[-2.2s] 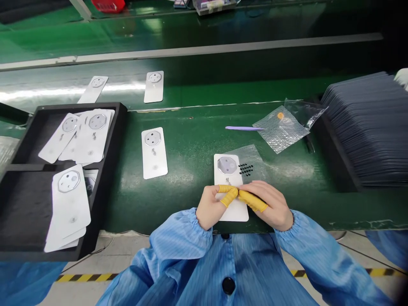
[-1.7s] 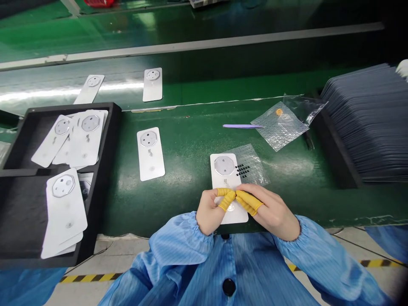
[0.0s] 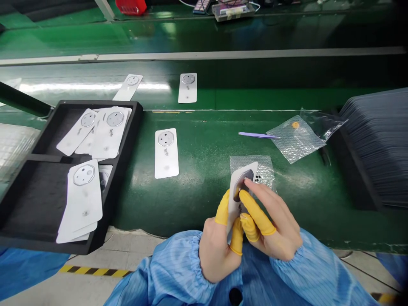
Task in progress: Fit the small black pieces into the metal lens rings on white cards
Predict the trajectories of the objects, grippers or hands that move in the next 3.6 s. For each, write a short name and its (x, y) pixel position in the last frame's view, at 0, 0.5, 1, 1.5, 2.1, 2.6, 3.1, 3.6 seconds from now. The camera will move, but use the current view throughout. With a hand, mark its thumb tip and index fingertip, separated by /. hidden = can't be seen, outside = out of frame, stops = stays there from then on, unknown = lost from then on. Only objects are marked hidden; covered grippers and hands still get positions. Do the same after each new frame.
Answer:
white card with metal lens ring: (240, 200) (242, 197) (244, 199) (238, 208) (237, 204) (163, 152) stops
bubble wrap sheet with small black pieces: (253, 174) (253, 174) (253, 174) (253, 174) (253, 174) (254, 177) (247, 179) (239, 180)
left hand: (239, 226)/(241, 193) (241, 224)/(243, 191) (244, 215)/(237, 189) (237, 188)/(240, 182) (231, 188)/(234, 182) (160, 142)/(147, 135) (252, 195)/(247, 192) (238, 196)/(243, 193)
right hand: (243, 218)/(242, 196) (245, 209)/(246, 191) (246, 200)/(248, 177) (248, 197)/(246, 180) (235, 193)/(240, 176) (255, 192)/(250, 184) (255, 199)/(251, 192) (242, 196)/(235, 190)

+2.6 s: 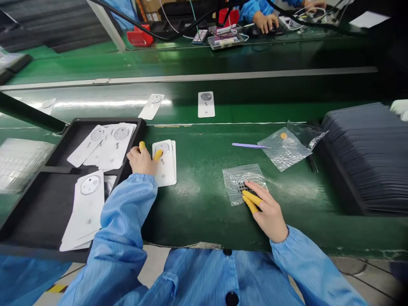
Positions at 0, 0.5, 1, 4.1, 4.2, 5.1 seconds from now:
white card with metal lens ring: (206, 104) (206, 104) (206, 104) (261, 72) (268, 68) (234, 213)
bubble wrap sheet with small black pieces: (245, 184) (236, 186) (232, 188) (244, 190) (247, 190) (224, 180)
left hand: (161, 154)/(149, 148) (243, 201)/(241, 199) (232, 204)/(238, 201) (246, 68)/(240, 68) (241, 74)/(237, 75) (232, 205)/(236, 190)
right hand: (249, 199)/(243, 192) (247, 205)/(241, 198) (236, 204)/(229, 197) (256, 191)/(254, 181) (265, 189)/(263, 183) (245, 223)/(239, 209)

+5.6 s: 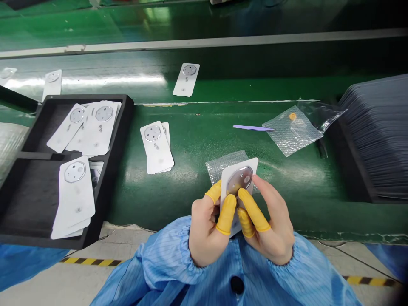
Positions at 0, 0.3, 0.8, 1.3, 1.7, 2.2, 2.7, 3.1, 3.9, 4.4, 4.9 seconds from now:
white card with metal lens ring: (237, 197) (239, 195) (242, 191) (237, 199) (237, 202) (235, 200) (227, 201) (219, 199) (220, 203) (220, 203) (187, 191)
bubble wrap sheet with small black pieces: (223, 166) (223, 166) (223, 166) (223, 166) (223, 166) (223, 166) (223, 166) (223, 166) (223, 174) (221, 172) (225, 175)
left hand: (235, 201)/(239, 178) (235, 203)/(239, 181) (242, 206)/(244, 180) (232, 197)/(231, 177) (234, 203)/(235, 181) (228, 185)/(229, 170) (231, 191)/(232, 192) (216, 187)/(217, 185) (225, 188)/(230, 188) (228, 186)/(231, 184) (188, 183)/(161, 157)
right hand: (241, 211)/(240, 195) (241, 215)/(241, 198) (241, 219)/(245, 195) (239, 214)/(244, 190) (236, 219)/(248, 193) (248, 204)/(249, 181) (242, 202)/(246, 189) (241, 201)/(243, 182) (240, 197)/(234, 184) (232, 189)/(224, 182) (245, 176)/(244, 170)

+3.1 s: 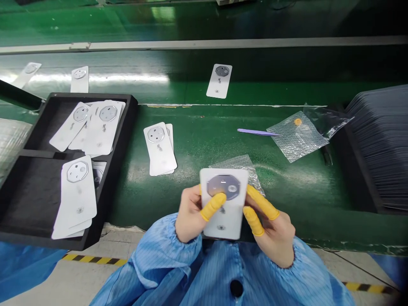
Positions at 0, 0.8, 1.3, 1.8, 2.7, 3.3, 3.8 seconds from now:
white card with metal lens ring: (223, 205) (224, 209) (224, 209) (193, 197) (232, 205) (237, 201) (233, 204)
bubble wrap sheet with small black pieces: (242, 168) (228, 180) (226, 177) (230, 181) (220, 173) stops
left hand: (222, 194)/(222, 192) (230, 194)/(234, 193) (232, 192)/(235, 189) (193, 189)/(166, 160) (233, 212)/(238, 211) (235, 212)/(236, 215) (235, 195)/(235, 183)
right hand: (245, 208)/(248, 189) (244, 203)/(239, 191) (236, 194)/(229, 187) (249, 182)/(249, 176) (241, 218)/(232, 197) (239, 217)/(236, 192) (242, 191)/(249, 164)

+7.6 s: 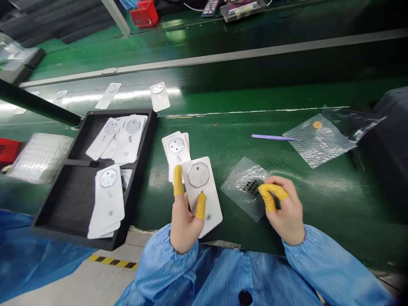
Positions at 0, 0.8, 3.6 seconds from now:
white card with metal lens ring: (203, 196) (242, 205) (230, 188)
bubble wrap sheet with small black pieces: (249, 187) (255, 176) (255, 176)
left hand: (211, 195)/(186, 172) (245, 217)/(237, 185) (176, 180)/(185, 179)
right hand: (263, 191)/(260, 188) (251, 218)/(244, 203) (249, 198)/(253, 177)

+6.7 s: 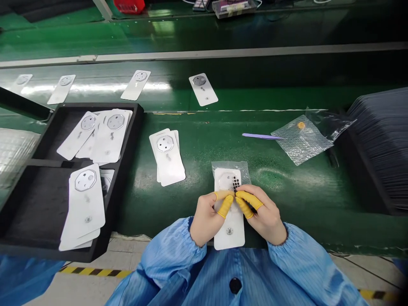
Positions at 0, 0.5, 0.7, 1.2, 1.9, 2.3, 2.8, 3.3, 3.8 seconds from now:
white card with metal lens ring: (228, 208) (228, 208) (200, 195) (237, 210) (238, 207) (239, 207) (240, 213) (240, 203) (240, 214)
bubble wrap sheet with small black pieces: (232, 181) (231, 181) (234, 179) (230, 173) stops
left hand: (235, 199)/(238, 193) (231, 199)/(234, 192) (206, 192)/(197, 174) (239, 224)/(233, 186) (244, 225)/(241, 186) (243, 222)/(240, 185) (250, 224)/(239, 187) (244, 223)/(238, 182) (250, 227)/(233, 183)
right hand: (241, 203)/(237, 193) (238, 194)/(234, 189) (243, 194)/(239, 190) (245, 209)/(241, 198) (245, 224)/(239, 209) (243, 221)/(237, 207) (248, 218)/(240, 205) (250, 215)/(237, 207) (247, 211)/(240, 191)

